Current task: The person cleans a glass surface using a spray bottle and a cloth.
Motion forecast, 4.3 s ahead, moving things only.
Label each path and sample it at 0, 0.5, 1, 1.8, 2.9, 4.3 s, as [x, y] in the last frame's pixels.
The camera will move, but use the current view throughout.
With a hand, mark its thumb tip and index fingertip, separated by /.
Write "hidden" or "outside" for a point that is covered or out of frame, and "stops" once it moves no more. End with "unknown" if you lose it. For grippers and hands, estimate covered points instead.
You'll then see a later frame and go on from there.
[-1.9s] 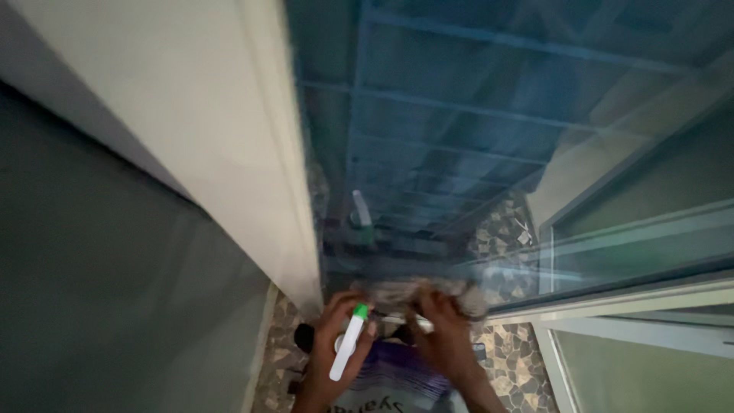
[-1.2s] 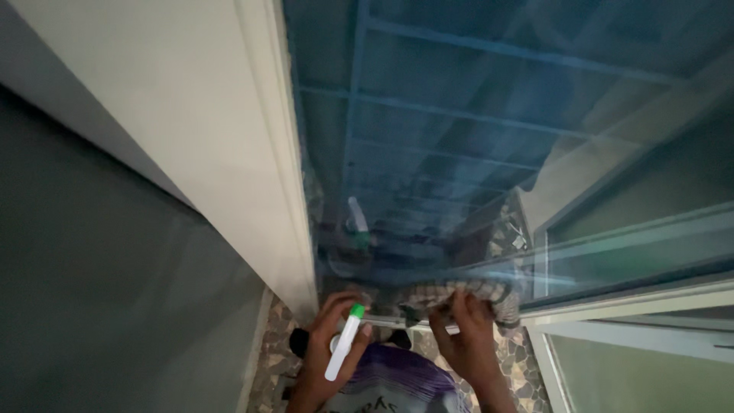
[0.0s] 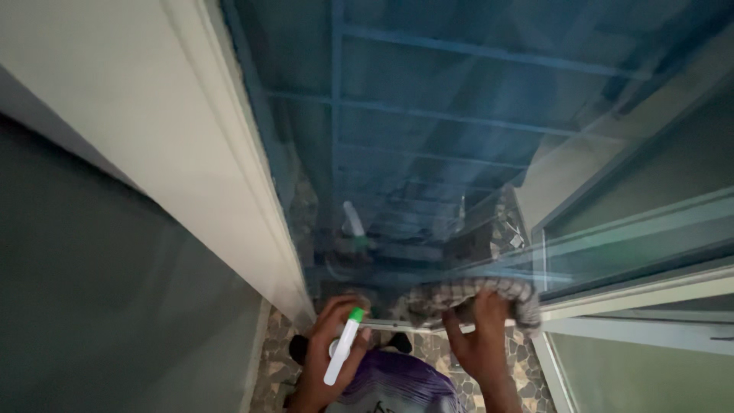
white spray bottle with green nozzle: [342, 346] [346, 347] [349, 348] [350, 349] [350, 344] [356, 350]
checkered cloth: [473, 298] [442, 304] [423, 308] [491, 301] [474, 307] [438, 310]
left hand: [366, 329]/[364, 309] [373, 327]/[367, 310] [375, 326]/[370, 310] [377, 328]/[372, 308] [378, 324]/[371, 304] [386, 329]/[380, 315]
right hand: [448, 314]/[469, 290] [425, 322]/[433, 295] [409, 332]/[419, 297] [453, 318]/[476, 296] [441, 319]/[460, 306] [408, 333]/[421, 316]

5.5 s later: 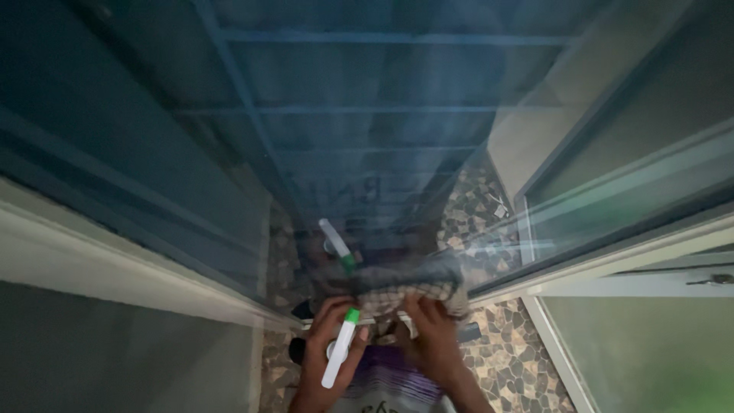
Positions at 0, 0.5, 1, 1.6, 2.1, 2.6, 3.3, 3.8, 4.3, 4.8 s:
white spray bottle with green nozzle: [339, 349] [354, 345] [355, 344] [355, 342] [359, 344] [354, 344] [326, 346] [324, 347] [329, 344] [327, 339]
checkered cloth: [413, 298] [423, 292] [419, 290] [414, 290] [401, 286] [406, 285] [435, 282] [427, 287] [409, 293] [403, 282]
left hand: [367, 324]/[359, 308] [380, 323]/[371, 307] [383, 321]/[377, 311] [381, 322]/[371, 306] [383, 324]/[377, 306] [379, 320]/[371, 301] [355, 326]/[349, 306] [352, 324]/[349, 307] [355, 317]/[353, 301] [352, 317]/[349, 299]
right hand: [399, 326]/[406, 299] [402, 320]/[416, 288] [402, 323]/[409, 287] [398, 318]/[407, 281] [388, 320]/[392, 276] [392, 315]/[398, 275] [405, 300]/[425, 290] [399, 306]/[427, 271] [393, 315]/[401, 292] [378, 310]/[385, 275]

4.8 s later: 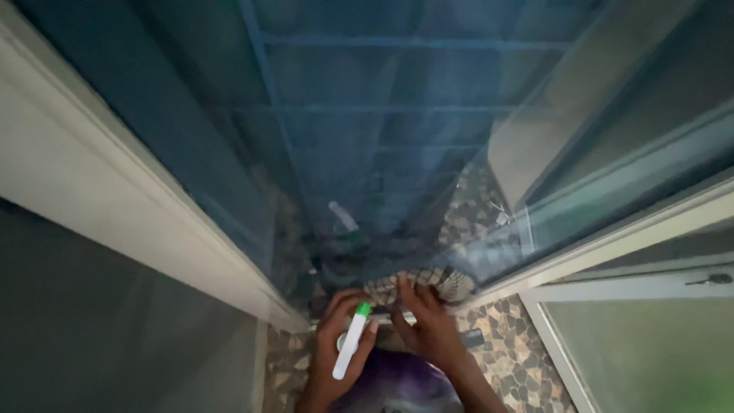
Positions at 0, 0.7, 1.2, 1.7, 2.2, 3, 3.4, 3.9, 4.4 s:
checkered cloth: [419, 286] [435, 289] [432, 290] [421, 294] [420, 289] [438, 299] [416, 294] [428, 292] [475, 281]
right hand: [394, 314]/[401, 279] [416, 309]/[426, 291] [410, 313]/[418, 278] [397, 319]/[407, 288] [392, 321]/[395, 284] [415, 317]/[422, 302] [393, 323]/[401, 282] [397, 317]/[413, 279] [430, 297]/[446, 268]

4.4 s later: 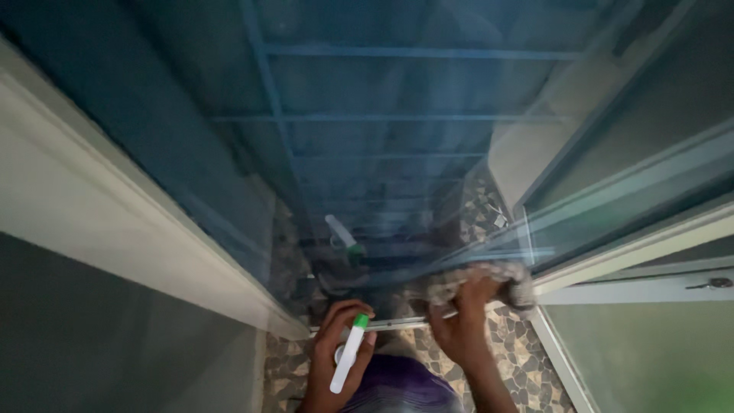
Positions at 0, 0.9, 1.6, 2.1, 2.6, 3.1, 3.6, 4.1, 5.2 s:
white spray bottle with green nozzle: [347, 353] [342, 353] [364, 346] [364, 350] [366, 350] [367, 346] [365, 345] [361, 352] [351, 357]
checkered cloth: [476, 283] [448, 289] [468, 278] [449, 283] [441, 285] [433, 282] [430, 275] [421, 275] [451, 284]
left hand: [372, 331]/[368, 313] [365, 329]/[361, 312] [390, 328]/[384, 308] [391, 330]/[389, 312] [396, 328]/[392, 314] [395, 325]/[388, 306] [392, 325]/[387, 306] [384, 333]/[378, 313] [374, 335]/[368, 316]
right hand: [430, 300]/[447, 270] [420, 306]/[426, 289] [442, 301]/[472, 266] [425, 302]/[437, 286] [419, 301]/[439, 276] [414, 298]/[438, 265] [407, 295]/[431, 258] [398, 299]/[419, 261] [420, 308]/[453, 270]

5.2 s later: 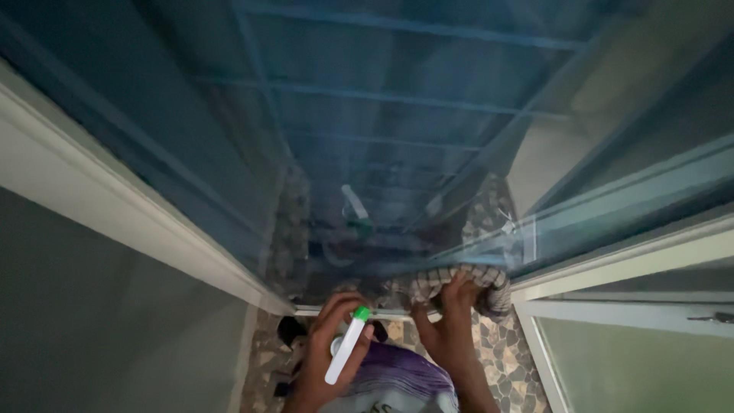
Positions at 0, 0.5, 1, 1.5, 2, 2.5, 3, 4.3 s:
white spray bottle with green nozzle: [345, 345] [337, 341] [320, 337] [310, 340] [315, 341] [322, 342] [321, 335] [353, 337]
checkered cloth: [452, 286] [443, 291] [429, 295] [388, 291] [377, 285] [377, 288] [432, 292] [432, 291]
left hand: [371, 326]/[366, 307] [365, 321]/[361, 304] [346, 313]/[338, 295] [336, 313]/[329, 296] [338, 317]/[328, 292] [345, 321]/[328, 297] [348, 311]/[343, 295] [381, 318]/[379, 302]
right hand: [417, 306]/[457, 272] [408, 309]/[442, 276] [401, 312]/[411, 297] [371, 311]/[380, 280] [356, 313]/[360, 275] [357, 316]/[358, 283] [389, 300]/[422, 279] [406, 308]/[432, 279]

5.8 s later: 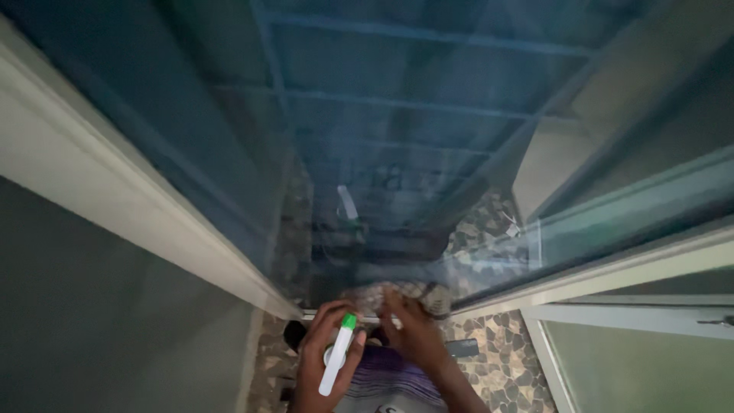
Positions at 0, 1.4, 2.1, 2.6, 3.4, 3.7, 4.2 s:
white spray bottle with green nozzle: [336, 354] [320, 343] [326, 348] [315, 352] [308, 353] [308, 360] [301, 349]
checkered cloth: [399, 298] [452, 296] [451, 292] [444, 287] [441, 279] [434, 275] [369, 294]
left hand: [362, 330]/[356, 314] [346, 320]/[342, 301] [350, 330]/[347, 309] [339, 330]/[333, 311] [330, 333]/[329, 319] [329, 338]/[325, 324] [319, 325]/[312, 303]
right hand: [383, 318]/[386, 286] [415, 312]/[434, 292] [399, 305]/[441, 279] [408, 306]/[439, 272] [407, 288]/[447, 262] [400, 288]/[443, 267] [353, 317]/[345, 287]

